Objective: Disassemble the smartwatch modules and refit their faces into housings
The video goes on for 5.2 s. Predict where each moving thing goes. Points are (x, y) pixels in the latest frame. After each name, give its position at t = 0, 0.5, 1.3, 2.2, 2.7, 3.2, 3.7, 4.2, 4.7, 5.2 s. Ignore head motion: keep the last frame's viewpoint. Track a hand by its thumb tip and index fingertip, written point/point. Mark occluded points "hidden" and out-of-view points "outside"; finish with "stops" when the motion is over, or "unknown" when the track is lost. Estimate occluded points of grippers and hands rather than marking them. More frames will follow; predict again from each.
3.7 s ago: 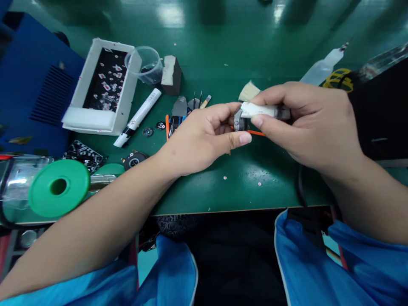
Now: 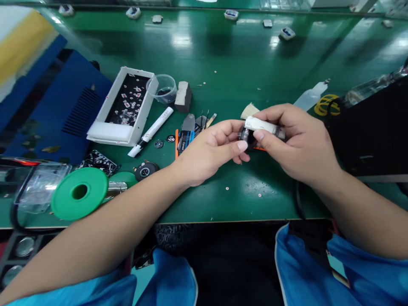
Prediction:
metal pry tool with white tape: (265, 128) (267, 128) (269, 131) (269, 132) (273, 127) (268, 125) (266, 129) (266, 128) (266, 127) (268, 131)
left hand: (260, 148)/(252, 135) (260, 143)/(257, 129) (264, 146)/(261, 136) (267, 150)/(263, 137) (266, 147)/(265, 137) (266, 143)/(251, 145) (251, 133)/(256, 133) (255, 131)/(259, 127) (257, 127)/(258, 123) (260, 130)/(257, 123)
right hand: (257, 132)/(250, 127) (259, 133)/(252, 131) (261, 133)/(253, 134) (261, 134)/(254, 135) (263, 131)/(260, 128) (256, 133)/(254, 122) (258, 134)/(251, 128) (255, 132)/(249, 126) (256, 131)/(251, 128) (257, 133)/(250, 133)

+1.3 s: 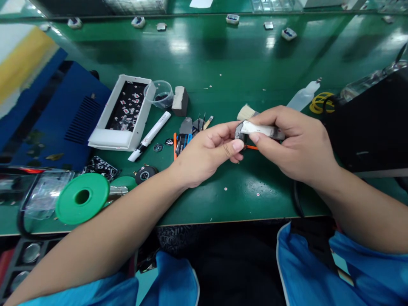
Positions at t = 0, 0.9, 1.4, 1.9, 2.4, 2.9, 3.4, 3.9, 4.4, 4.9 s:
left hand: (258, 146)/(256, 137) (260, 150)/(258, 137) (259, 147)/(259, 137) (259, 143)/(246, 145) (245, 134)/(251, 134) (248, 132)/(253, 128) (250, 129)/(252, 124) (253, 131)/(251, 124) stops
right hand: (255, 133)/(247, 135) (255, 135)/(248, 136) (257, 131)/(254, 129) (250, 134)/(248, 123) (252, 135)/(245, 129) (250, 133)/(243, 127) (250, 132)/(245, 129) (251, 134)/(245, 134) stops

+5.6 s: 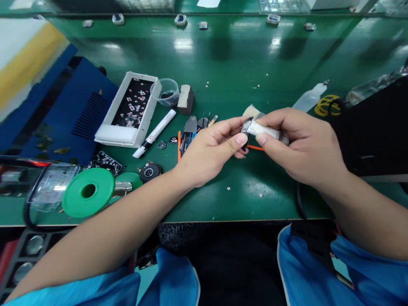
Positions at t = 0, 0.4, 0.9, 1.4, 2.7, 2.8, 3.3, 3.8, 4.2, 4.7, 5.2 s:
round smartwatch case: (247, 134) (248, 131) (242, 131) (241, 129) (236, 135) (236, 135) (235, 138) (237, 136) (237, 137) stops
metal pry tool with white tape: (268, 133) (273, 122) (263, 134) (259, 137) (264, 139) (263, 139) (262, 140) (265, 138) (266, 139) (262, 142) (266, 140)
left hand: (258, 137)/(258, 124) (254, 140)/(254, 120) (255, 147)/(242, 118) (253, 147)/(244, 116) (249, 144)/(245, 129) (250, 145)/(245, 130) (252, 147)/(247, 133) (250, 145)/(245, 132) (248, 145)/(245, 132) (250, 148)/(248, 137) (251, 148)/(247, 137)
right hand: (258, 134)/(251, 133) (259, 125)/(258, 120) (256, 139)/(253, 131) (248, 136)/(257, 138) (250, 139)/(249, 140) (250, 139)/(250, 140) (251, 139)/(250, 141) (254, 139)/(250, 142) stops

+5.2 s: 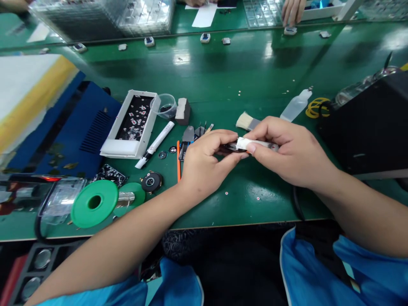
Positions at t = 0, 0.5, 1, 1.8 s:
round smartwatch case: (231, 146) (234, 141) (231, 138) (231, 136)
metal pry tool with white tape: (257, 145) (261, 133) stops
left hand: (245, 154)/(240, 143) (241, 154)/(238, 139) (235, 152)/(236, 134) (231, 149)/(235, 134)
right hand: (247, 146)/(245, 148) (245, 132)/(250, 132) (242, 130)/(249, 131) (245, 131)/(250, 125)

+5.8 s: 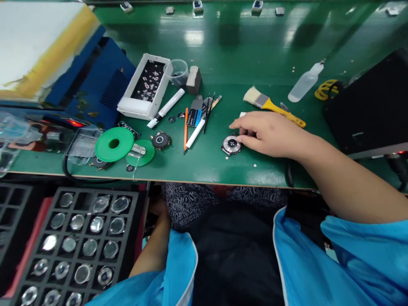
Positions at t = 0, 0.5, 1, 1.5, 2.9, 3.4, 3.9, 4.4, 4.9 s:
round smartwatch case: (231, 145) (231, 145) (231, 145) (231, 145) (232, 146) (235, 136) (228, 100) (225, 96) (225, 98)
yellow utility knife: hidden hidden (159, 219) (158, 204) (260, 80) (253, 96) (273, 76) (304, 66) (289, 76)
right hand: (237, 137)/(228, 131) (238, 139)/(228, 132) (243, 137)/(234, 129) (235, 143)/(229, 137) (245, 86)/(252, 102) (243, 104)/(247, 102) (266, 77)/(265, 57) (278, 63)/(276, 60) (266, 63)/(280, 87)

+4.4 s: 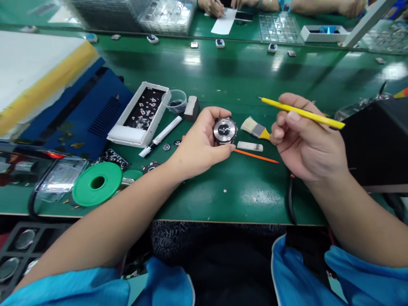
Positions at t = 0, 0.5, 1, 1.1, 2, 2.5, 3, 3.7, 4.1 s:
round smartwatch case: (225, 131) (226, 132) (227, 134) (228, 135) (227, 134) (228, 135) (227, 134) (226, 133) (228, 139)
yellow utility knife: (302, 113) (289, 123) (276, 129) (275, 130) (274, 131) (275, 130) (275, 131) (266, 126) (257, 135)
left hand: (234, 155)/(228, 116) (235, 153)/(233, 117) (242, 155)/(235, 118) (243, 155)/(236, 118) (244, 153)/(236, 119) (243, 153)/(237, 120) (244, 154)/(235, 119) (233, 139)/(232, 121) (235, 142)/(234, 129)
right hand: (278, 109)/(274, 102) (269, 114)/(279, 127) (255, 126)/(263, 131) (254, 127)/(261, 131) (254, 126)/(261, 133) (253, 125)/(260, 133) (255, 124)/(262, 132) (320, 122)/(260, 106) (247, 142)/(250, 134)

